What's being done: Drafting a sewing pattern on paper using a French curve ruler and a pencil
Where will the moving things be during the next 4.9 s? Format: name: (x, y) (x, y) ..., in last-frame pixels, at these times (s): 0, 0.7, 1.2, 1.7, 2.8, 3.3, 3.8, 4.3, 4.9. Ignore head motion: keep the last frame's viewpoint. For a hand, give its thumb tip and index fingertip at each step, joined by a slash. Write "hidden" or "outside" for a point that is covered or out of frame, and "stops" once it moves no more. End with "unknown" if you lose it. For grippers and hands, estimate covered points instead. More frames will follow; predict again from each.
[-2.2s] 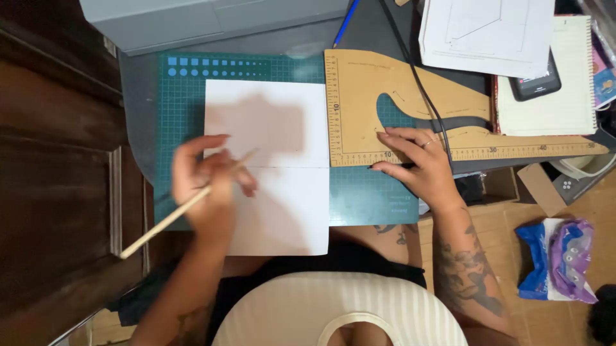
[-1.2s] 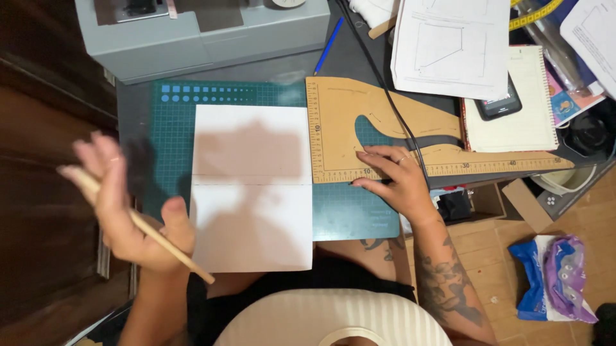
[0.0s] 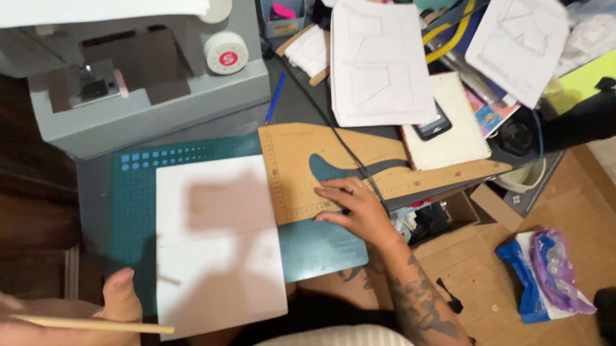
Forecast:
wooden pencil: (89, 326) (94, 317) hidden hidden (262, 266) (113, 198) (191, 203) (208, 244) (210, 243)
tan French curve ruler: (342, 169) (342, 169) (342, 169) (342, 169) (337, 168) (333, 168) (332, 170) (303, 185) (293, 185)
white sheet of paper: (218, 237) (218, 237) (218, 237) (218, 237) (253, 219) (250, 220) (257, 213) (269, 196) (262, 194)
left hand: (125, 279)/(128, 278) (163, 319)/(145, 301) unknown
right hand: (317, 218)/(317, 191) (313, 215)/(314, 190) (318, 217)/(320, 192) (318, 216)/(319, 191) (302, 215)/(303, 189) (303, 212)/(306, 184) (302, 215)/(305, 186) (275, 241)/(272, 216) (267, 246)/(262, 227)

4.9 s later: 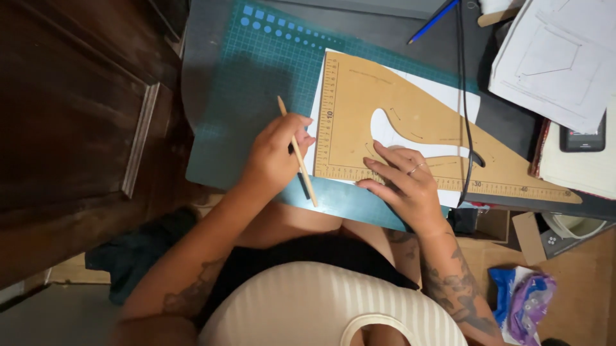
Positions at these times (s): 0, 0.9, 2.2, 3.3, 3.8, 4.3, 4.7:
wooden pencil: (297, 151) (303, 162) (301, 161) (294, 161) stops
tan French curve ruler: (408, 133) (402, 130) (398, 132) stops
white sheet of paper: (392, 128) (386, 120) (379, 120) stops
left hand: (313, 137)/(306, 134) (311, 141)/(305, 150) (310, 140)/(303, 153) (304, 137)/(296, 154) stops

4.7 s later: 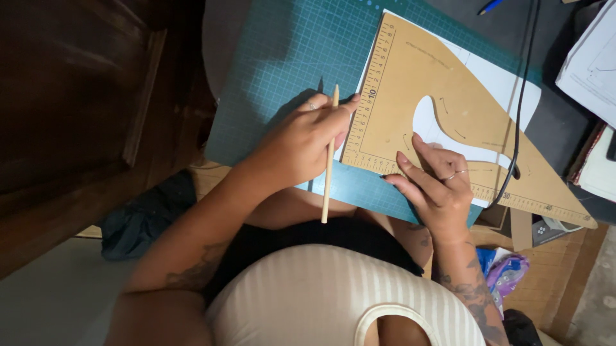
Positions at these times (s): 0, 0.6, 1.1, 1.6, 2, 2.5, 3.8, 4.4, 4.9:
wooden pencil: (330, 154) (333, 154) (333, 156) (332, 155) (330, 143) (279, 80) hidden hidden hidden
left hand: (343, 129)/(334, 146) (342, 132)/(334, 146) (343, 132)/(333, 148) (343, 131)/(332, 148) (341, 122)/(337, 131) (316, 32)/(346, 51) (371, 7)/(374, 27) (370, 20)/(368, 31) (371, 26)/(364, 29)
right hand: (386, 175)/(402, 155) (387, 176)/(402, 155) (388, 176)/(402, 155) (388, 176)/(401, 155) (396, 177)/(409, 157) (359, 139)/(378, 87) (363, 128)/(375, 85) stops

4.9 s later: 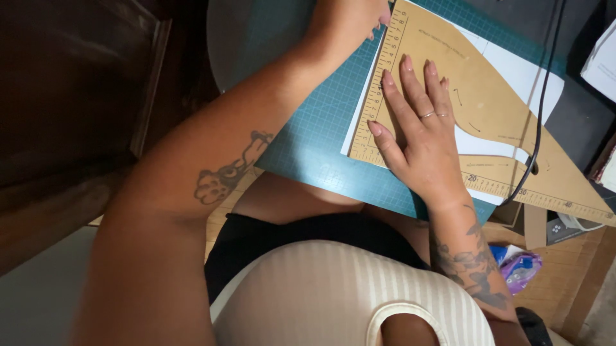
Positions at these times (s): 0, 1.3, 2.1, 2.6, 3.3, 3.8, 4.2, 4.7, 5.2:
wooden pencil: hidden hidden hidden hidden hidden hidden (345, 42) (324, 96) (301, 101)
right hand: (374, 124)/(386, 77) (372, 126)/(386, 80) (349, 166)/(383, 83) (347, 164)/(383, 82) (348, 164)/(385, 83) (348, 164)/(385, 84) (348, 165)/(384, 86) (350, 166)/(385, 85) (357, 176)/(397, 95)

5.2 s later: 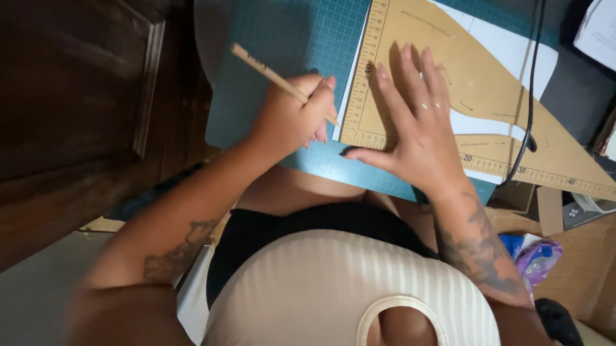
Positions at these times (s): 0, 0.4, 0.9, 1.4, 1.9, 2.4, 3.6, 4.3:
wooden pencil: (286, 86) (293, 98) (303, 107) (304, 107) (308, 111) (310, 111) (255, 93) (267, 127)
left hand: (335, 84)/(331, 118) (337, 93)/(323, 126) (343, 102)/(320, 131) (345, 105)/(316, 130) (346, 108)/(316, 129) (347, 109)/(314, 126) (306, 61)/(319, 78) (316, 115)/(332, 128)
right hand: (346, 157)/(379, 72) (383, 155)/(389, 122) (383, 153)/(389, 124) (382, 152)/(390, 124) (383, 150)/(390, 124) (382, 150)/(390, 125) (384, 149)/(403, 123) (383, 155)/(403, 119)

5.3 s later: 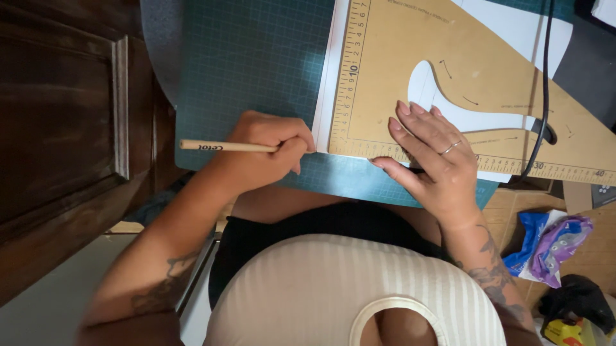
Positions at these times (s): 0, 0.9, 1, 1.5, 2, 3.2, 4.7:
wooden pencil: (247, 148) (243, 142) (238, 140) (221, 128) (251, 131) (313, 164) (318, 150)
tan French curve ruler: (449, 90) (457, 89) (466, 93) (476, 103) (527, 113) (572, 82) (548, 92)
left hand: (296, 138)/(309, 155) (293, 132)/(311, 144) (295, 133)/(309, 144) (269, 108)/(292, 111) (271, 105)/(295, 105) (346, 151)/(310, 106) (349, 138)/(317, 135)
right hand: (374, 163)/(394, 125) (377, 161)/(396, 126) (383, 157)/(402, 129) (385, 161)/(409, 120) (491, 180)/(507, 161) (491, 140)/(523, 105) (471, 154)/(494, 132)

